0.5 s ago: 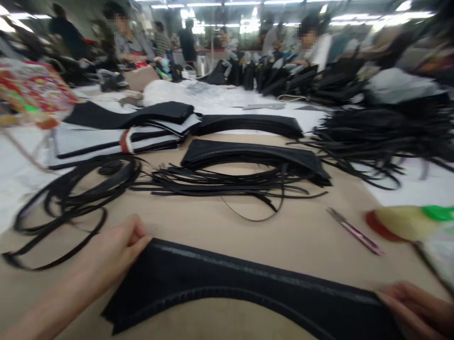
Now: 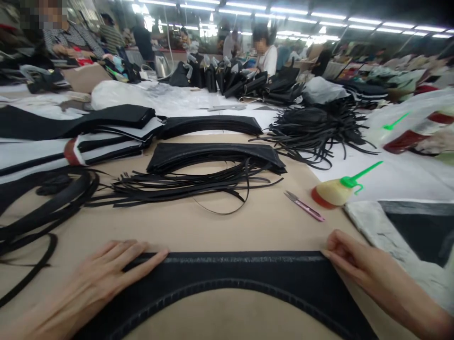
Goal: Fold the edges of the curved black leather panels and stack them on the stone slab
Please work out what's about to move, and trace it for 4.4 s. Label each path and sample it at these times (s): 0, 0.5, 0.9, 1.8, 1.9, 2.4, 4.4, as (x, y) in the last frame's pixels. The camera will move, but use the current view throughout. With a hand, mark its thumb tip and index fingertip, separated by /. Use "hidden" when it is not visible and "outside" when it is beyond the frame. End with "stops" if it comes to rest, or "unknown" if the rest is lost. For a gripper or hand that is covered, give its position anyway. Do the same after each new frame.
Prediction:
curved black leather panel: (231, 269) (212, 275) (207, 270) (208, 272) (209, 273) (225, 273) (189, 282)
left hand: (124, 266)/(164, 256) (144, 272)/(168, 257) (143, 275)/(167, 257) (121, 277)/(151, 273) (132, 270)/(163, 262) (194, 271)/(219, 258) (76, 277)/(102, 277)
right hand: (330, 253)/(335, 258) (313, 255)/(290, 246) (244, 271)/(211, 265) (241, 275)/(215, 259) (241, 275)/(214, 258) (258, 286)/(228, 263) (229, 263)/(208, 254)

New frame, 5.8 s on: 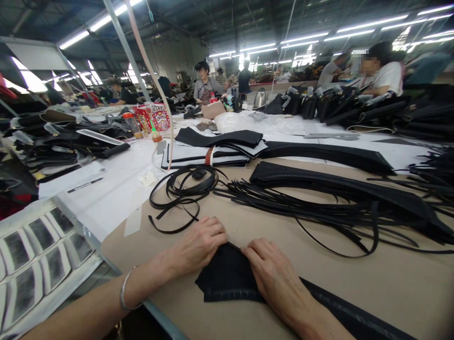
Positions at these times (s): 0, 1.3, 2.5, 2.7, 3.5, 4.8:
curved black leather panel: (302, 293) (305, 297) (306, 298) (311, 299) stops
left hand: (222, 240)/(224, 248) (221, 237)/(228, 246) (221, 254)/(233, 252) (220, 254)/(235, 251) (227, 258)/(245, 257) (252, 272)/(273, 268)
right hand: (254, 260)/(242, 260) (253, 260)/(242, 260) (252, 266)/(241, 261) (256, 267)/(242, 258) (273, 276)/(261, 269) (303, 291)/(294, 288)

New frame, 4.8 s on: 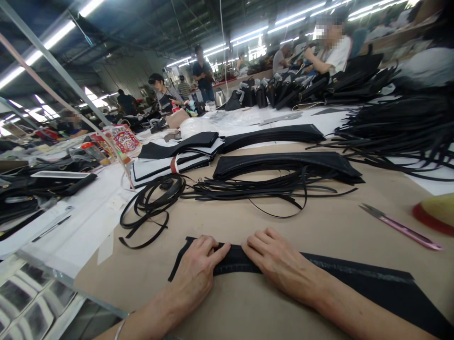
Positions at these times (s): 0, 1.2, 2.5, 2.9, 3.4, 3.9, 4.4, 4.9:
curved black leather panel: (259, 262) (268, 263) (277, 263) (276, 264) (279, 265) (277, 265) (277, 264) (282, 266)
left hand: (213, 255)/(231, 246) (234, 259)/(252, 249) (260, 261)/(275, 247) (261, 267)/(280, 254) (283, 269)/(306, 257) (283, 268)/(309, 258) (282, 267)/(310, 259) (310, 271)/(331, 263)
right hand: (254, 256)/(247, 256) (280, 260)/(271, 260) (293, 257)/(289, 260) (310, 266)/(307, 269) (312, 267)/(306, 268) (339, 270)/(329, 269) (343, 275)/(329, 267) (351, 273)/(339, 271)

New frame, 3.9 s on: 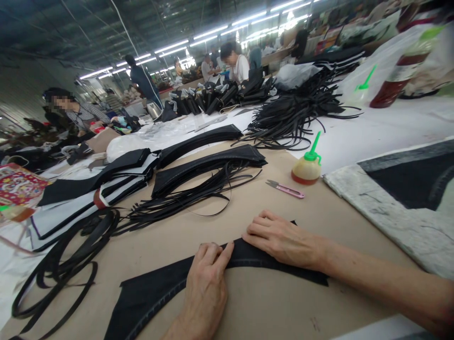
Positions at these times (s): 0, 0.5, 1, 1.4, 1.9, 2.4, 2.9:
left hand: (217, 262)/(235, 242) (217, 261)/(236, 242) (235, 253)/(249, 238) (235, 253)/(252, 235) (238, 255)/(260, 234) (238, 254)/(261, 232) (242, 250)/(264, 230)
right hand: (252, 242)/(248, 244) (256, 244)/(248, 243) (258, 240)/(254, 242) (281, 230)/(269, 233) (283, 229)/(273, 229) (291, 229)/(277, 225) (304, 228)/(280, 224)

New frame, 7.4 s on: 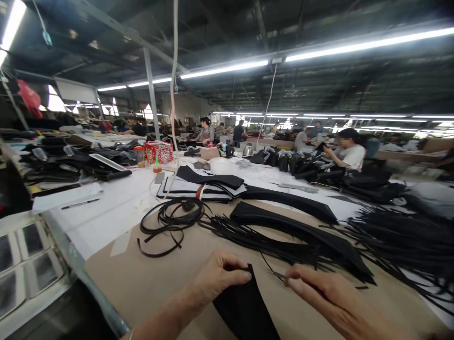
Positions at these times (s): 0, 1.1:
curved black leather panel: (247, 314) (249, 333)
pink thread snips: (292, 281) (278, 288)
left hand: (255, 277)/(252, 275) (258, 294)/(259, 295)
right hand: (297, 293)/(293, 294) (270, 285)/(292, 314)

